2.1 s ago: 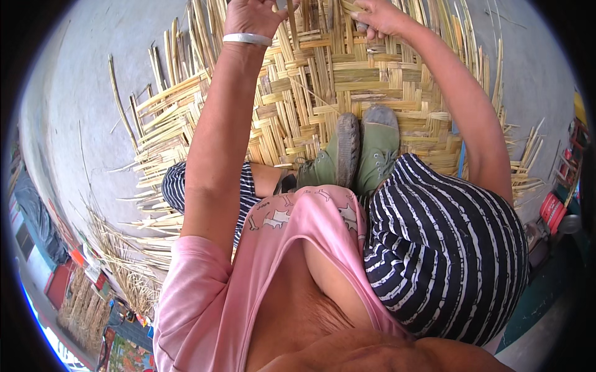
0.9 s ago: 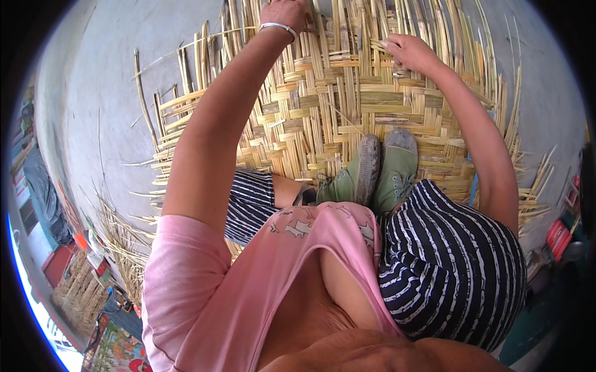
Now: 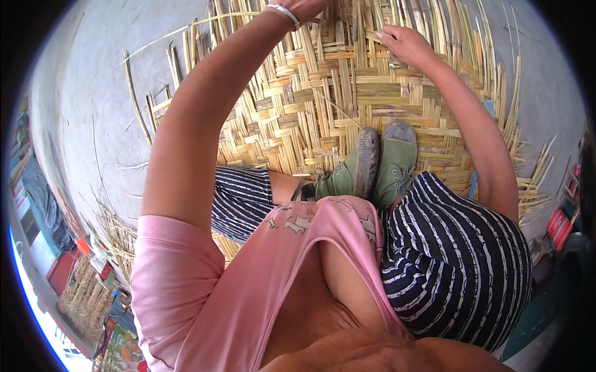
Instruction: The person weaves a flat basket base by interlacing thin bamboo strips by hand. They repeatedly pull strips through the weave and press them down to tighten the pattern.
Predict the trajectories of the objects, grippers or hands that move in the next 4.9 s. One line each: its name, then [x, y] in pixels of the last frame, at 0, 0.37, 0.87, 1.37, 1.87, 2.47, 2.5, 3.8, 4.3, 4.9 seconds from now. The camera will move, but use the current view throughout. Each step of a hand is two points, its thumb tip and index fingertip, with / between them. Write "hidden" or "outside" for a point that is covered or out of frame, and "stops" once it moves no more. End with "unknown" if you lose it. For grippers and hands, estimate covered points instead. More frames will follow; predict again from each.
long thin bamboo strip: [326, 21] [326, 25] [323, 17] [328, 16] [335, 33] [347, 46] [346, 45] [350, 41] [355, 34] [361, 41]
left hand: [319, 8]/outside [342, 12]/[350, 2] [300, 19]/[291, 15] [306, 16]/[306, 5] [297, 29]/[293, 32] [312, 44]/[299, 47] [310, 45]/[297, 48] [316, 37]/[307, 35] [362, 15]/[353, 20] [363, 19]/[355, 25]
right hand: [375, 34]/[389, 41] [374, 33]/[380, 36] [372, 29]/[382, 29] [377, 26]/[390, 30] [382, 28]/[393, 38] [383, 39]/[394, 38] [381, 39]/[392, 38] [382, 36]/[392, 31] [369, 18]/[370, 17] [369, 23]/[374, 23]

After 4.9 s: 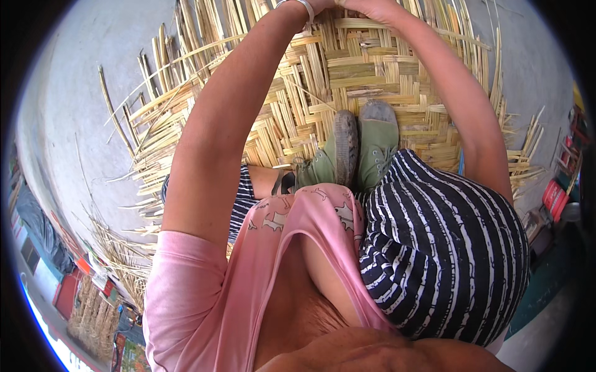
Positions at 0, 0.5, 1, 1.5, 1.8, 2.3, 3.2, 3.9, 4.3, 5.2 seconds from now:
long thin bamboo strip: [331, 22] [331, 22] [339, 25] [359, 23] [357, 20] [351, 20] [353, 22] [357, 25] [386, 26] [387, 34]
left hand: [333, 2]/[326, 8] [336, 4]/[320, 4] [332, 11]/outside [357, 29]/[347, 24] [349, 15]/[336, 15] [344, 7]/[329, 12] [352, 14]/[344, 15] [342, 35]/[343, 30] [372, 32]/[373, 25] [389, 19]/[377, 19]
right hand: [340, 4]/[346, 4] [343, 10]/[344, 7] [354, 11]/[354, 8] [398, 23]/[391, 18] [371, 2]/outside outside [357, 4]/outside [390, 24]/[392, 23] [427, 28]/[425, 23] [403, 4]/outside

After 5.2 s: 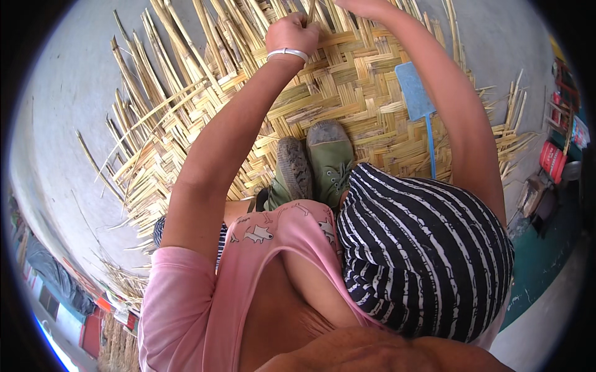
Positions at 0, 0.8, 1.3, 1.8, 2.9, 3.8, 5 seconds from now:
long thin bamboo strip: [321, 40] [326, 36] [328, 36] [325, 31] [352, 34] [335, 33] [317, 35]
left hand: [320, 24]/[309, 26] [324, 28]/[318, 25] [325, 30]/[316, 28] [315, 38]/[314, 28] [378, 32]/[373, 29] [370, 14]/[366, 15] [362, 43]/[361, 38]
right hand: outside outside [362, 2]/outside [373, 25]/[371, 16] outside outside [381, 6]/outside

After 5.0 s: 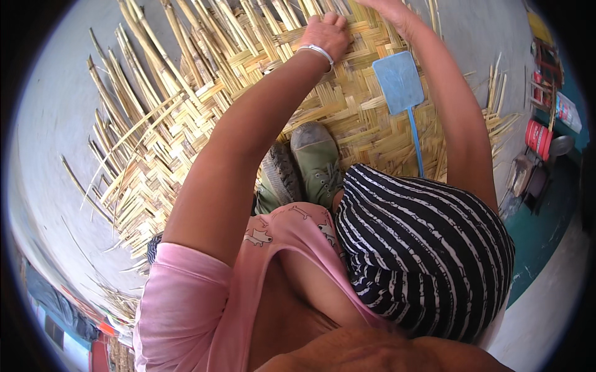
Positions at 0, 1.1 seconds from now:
long thin bamboo strip: [293, 37] [262, 55]
left hand: [339, 40]/[338, 35] [317, 55]/[283, 28]
right hand: outside [323, 48]/[314, 42]

